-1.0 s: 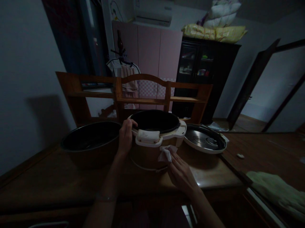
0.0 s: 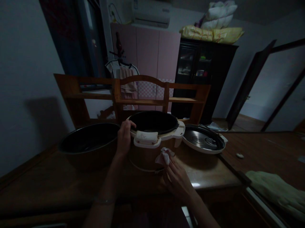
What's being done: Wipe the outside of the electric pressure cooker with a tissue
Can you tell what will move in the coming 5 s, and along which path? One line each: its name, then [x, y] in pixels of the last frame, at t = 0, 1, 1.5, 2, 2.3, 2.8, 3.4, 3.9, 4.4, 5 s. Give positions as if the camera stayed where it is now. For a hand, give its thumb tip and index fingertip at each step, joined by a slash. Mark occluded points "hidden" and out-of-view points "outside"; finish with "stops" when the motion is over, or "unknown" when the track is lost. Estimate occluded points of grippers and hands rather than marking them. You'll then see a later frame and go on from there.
white tissue: [164, 157] [178, 156] [180, 158] [180, 157] [180, 157] [176, 160] [177, 160] [177, 158] [167, 161] [158, 156]
right hand: [168, 173]/[162, 157] [173, 162]/[174, 150] [182, 157]/[178, 150] unknown

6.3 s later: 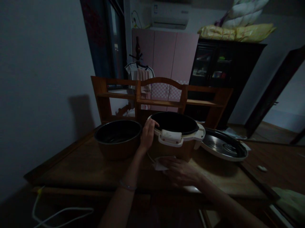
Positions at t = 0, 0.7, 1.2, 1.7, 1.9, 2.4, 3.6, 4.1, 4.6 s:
white tissue: [161, 165] [155, 154] [158, 168] [181, 162] [189, 151] [172, 156] [160, 169] [174, 166] [159, 155]
right hand: [169, 173]/[162, 169] [163, 164]/[155, 157] [166, 176]/[158, 169] [188, 168]/[180, 162] [192, 159]/[185, 152] [178, 166]/[171, 160] [166, 178]/[160, 170] [180, 173]/[173, 163] [166, 164]/[161, 152]

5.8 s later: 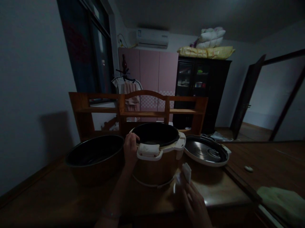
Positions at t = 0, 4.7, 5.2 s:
white tissue: [184, 174] [214, 170] [199, 165]
round pressure cooker lid with steel inside: [205, 151] hidden [210, 166]
right hand: [185, 191]/[182, 176] [211, 183]/[205, 174] [197, 177]/[193, 168]

